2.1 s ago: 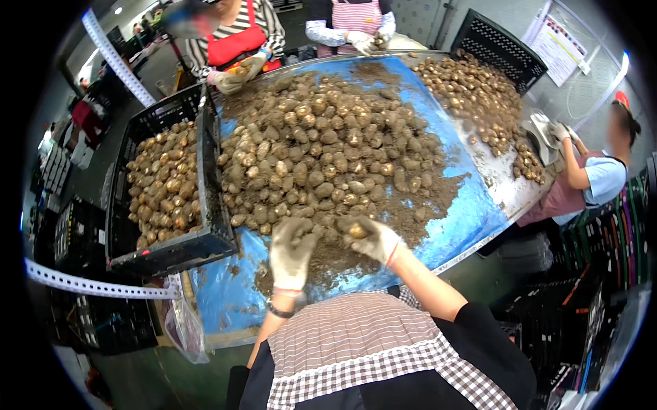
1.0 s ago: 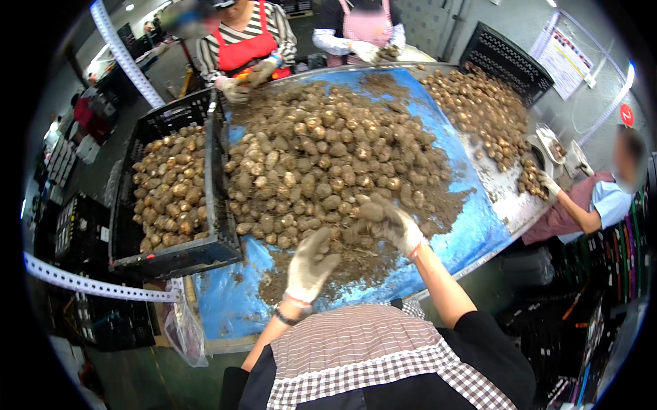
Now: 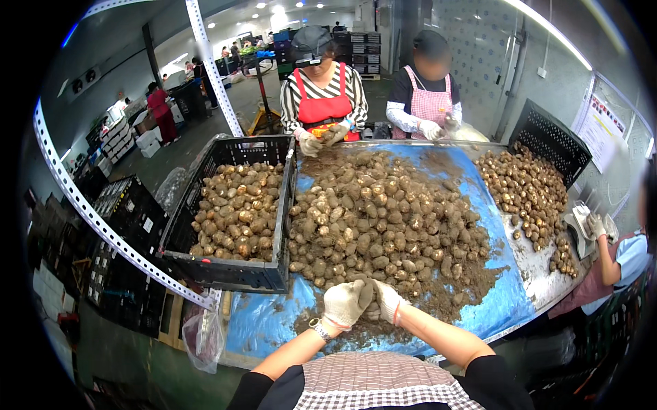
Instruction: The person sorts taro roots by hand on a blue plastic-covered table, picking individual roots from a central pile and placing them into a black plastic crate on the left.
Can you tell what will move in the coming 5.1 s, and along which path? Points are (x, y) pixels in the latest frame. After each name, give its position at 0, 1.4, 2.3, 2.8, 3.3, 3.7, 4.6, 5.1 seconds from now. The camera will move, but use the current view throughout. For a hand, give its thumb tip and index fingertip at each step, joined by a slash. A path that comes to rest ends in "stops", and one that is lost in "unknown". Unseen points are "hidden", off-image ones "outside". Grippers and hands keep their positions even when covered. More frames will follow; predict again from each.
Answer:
oblong brown taro root: (366, 294) (366, 301) (366, 290) (371, 288) (367, 287) (372, 297) (372, 290) (382, 303)
left hand: (366, 284)/(363, 287) (366, 289)/(360, 293) (355, 275)/(365, 283) (374, 302)/(367, 283) (375, 302)/(362, 276) (381, 305)/(370, 290) (371, 295)/(376, 288) (378, 308)/(383, 295)
right hand: (371, 275)/(360, 280) (370, 283)/(358, 293) (378, 278)/(369, 269) (374, 291)/(370, 271) (369, 296)/(371, 268) (376, 281)/(369, 280) (375, 288)/(368, 277) (386, 280)/(378, 275)

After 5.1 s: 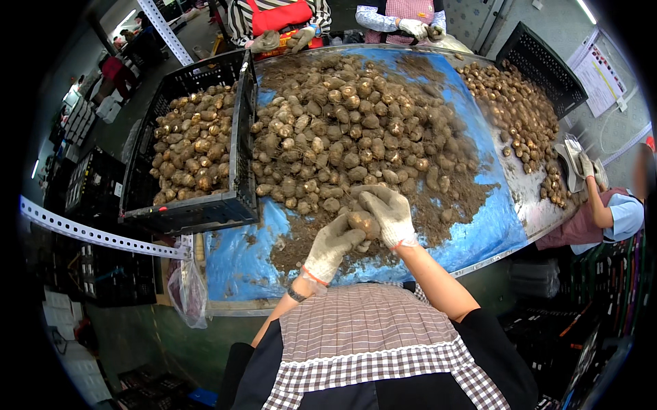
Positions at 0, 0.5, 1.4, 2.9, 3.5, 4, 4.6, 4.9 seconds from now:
oblong brown taro root: (362, 223) (338, 209) (348, 219) (348, 221) (362, 231) (351, 225) (355, 224) (354, 214)
left hand: (359, 230)/(364, 214) (337, 218)/(343, 208) (334, 220)/(344, 206) (339, 225)/(343, 208) (351, 236)/(363, 224) (334, 216)/(353, 215) (340, 215)/(356, 213) (341, 213)/(347, 206)
right hand: (365, 195)/(355, 190) (348, 217)/(347, 204) (360, 194)/(360, 191) (356, 208)/(350, 194) (357, 200)/(355, 204) (358, 216)/(354, 204) (369, 206)/(368, 204) (355, 225)/(365, 227)

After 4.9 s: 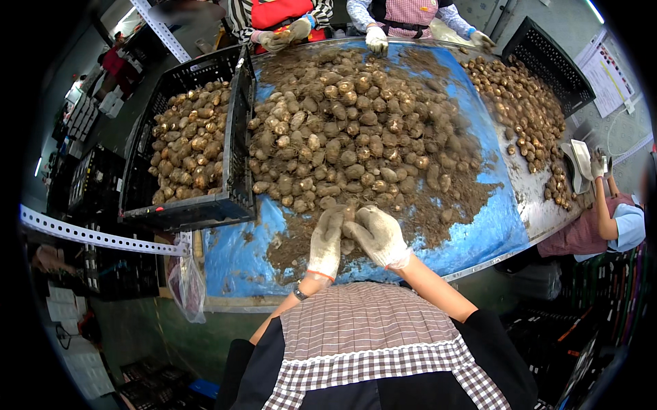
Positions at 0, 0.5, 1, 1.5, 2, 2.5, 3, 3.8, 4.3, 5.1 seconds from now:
oblong brown taro root: (349, 215) (350, 217) (507, 181) hidden hidden hidden hidden hidden hidden hidden
muddy taro root: hidden hidden hidden (449, 175) (360, 225) hidden hidden hidden (360, 216) (400, 217)
left hand: (336, 214)/(343, 206) (352, 211)/(351, 203) (339, 228)/(340, 220) (333, 230)/(337, 225) (371, 222)/(367, 208) (335, 201)/(333, 203) (336, 207)/(333, 209) (351, 212)/(357, 222) (358, 216)/(353, 218) (396, 206)/(396, 195)
right hand: (350, 226)/(361, 228) (370, 201)/(361, 195) (514, 188)/(501, 181) (444, 178)/(454, 170) (367, 208)/(358, 201) (330, 187)/(327, 165) (334, 193)/(320, 190) (344, 218)/(337, 196) (364, 207)/(353, 196) (397, 198)/(381, 187)

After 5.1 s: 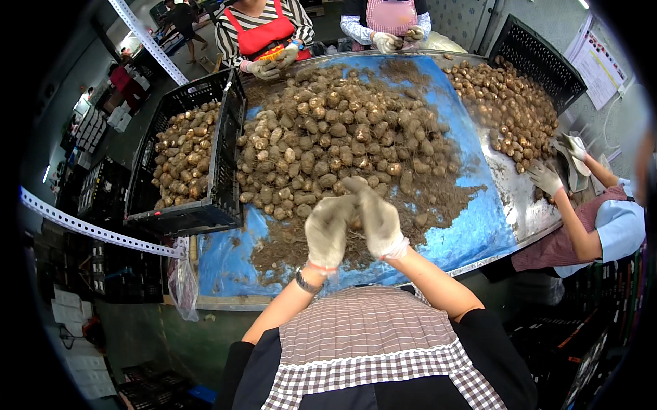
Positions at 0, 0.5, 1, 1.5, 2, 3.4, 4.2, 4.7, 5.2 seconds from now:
muddy taro root: (355, 218) (372, 210) (373, 207) (443, 206) (493, 193) hidden hidden hidden hidden
left hand: (349, 207)/(349, 197) (366, 207)/(368, 198) (376, 216)/(379, 208) (326, 211)/(333, 225) (320, 237)/(324, 242) (369, 227)/(363, 224) (363, 235)/(371, 232) (362, 218)/(360, 223) (349, 205)/(344, 188)
right hand: (351, 200)/(340, 191) (399, 188)/(360, 184) (384, 205)/(369, 192) (454, 197)/(430, 192) (504, 194)/(493, 186) (374, 214)/(368, 204) (355, 206)/(350, 203) (352, 187)/(340, 181) (355, 186)/(346, 192)

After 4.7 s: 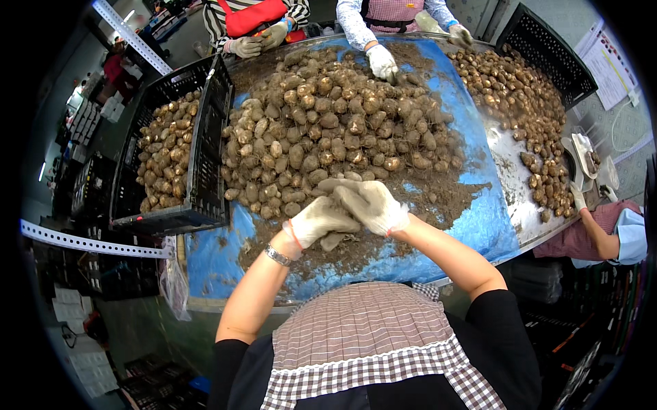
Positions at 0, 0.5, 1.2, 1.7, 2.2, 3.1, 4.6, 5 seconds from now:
tapered brown taro root: hidden (346, 204) (351, 200) (350, 206) (348, 211) (373, 208) hidden hidden
pale-tipped taro root: hidden hidden hidden hidden hidden hidden (409, 162) (368, 205)
left hand: (353, 223)/(351, 228) (339, 206)/(334, 187) (354, 214)/(348, 206) (354, 223)/(351, 214) (358, 222)/(352, 223) (363, 215)/(362, 196) (337, 236)/(337, 228) (374, 224)/(374, 208)
right hand: (341, 192)/(327, 183) (346, 184)/(336, 190) (356, 170)/(340, 171) (346, 197)/(343, 191) (358, 192)/(353, 189) (379, 220)/(377, 197) (412, 163)/(414, 155) (382, 190)/(368, 188)

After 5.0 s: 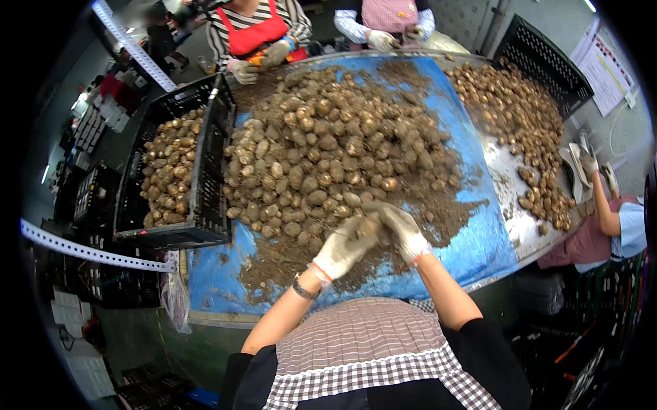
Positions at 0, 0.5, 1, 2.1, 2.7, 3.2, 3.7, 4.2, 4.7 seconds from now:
pale-tipped taro root: (369, 225) (355, 226) (355, 240) hidden (352, 233) (353, 230) (340, 226) (345, 224) (357, 234)
left hand: (374, 244)/(374, 228) (361, 236)/(347, 221) (358, 247)/(346, 245) (355, 251)/(353, 251) (344, 241)/(341, 225) (346, 230)/(348, 213) (341, 226)/(340, 218) (348, 223)/(347, 217) (364, 236)/(363, 216)
right hand: (382, 211)/(369, 209) (361, 211)/(355, 218) (351, 223)/(346, 226) (350, 233)/(349, 223) (358, 209)/(347, 226) (370, 205)/(352, 223) (352, 238)/(351, 213) (374, 211)/(368, 209) (373, 219)/(358, 225)

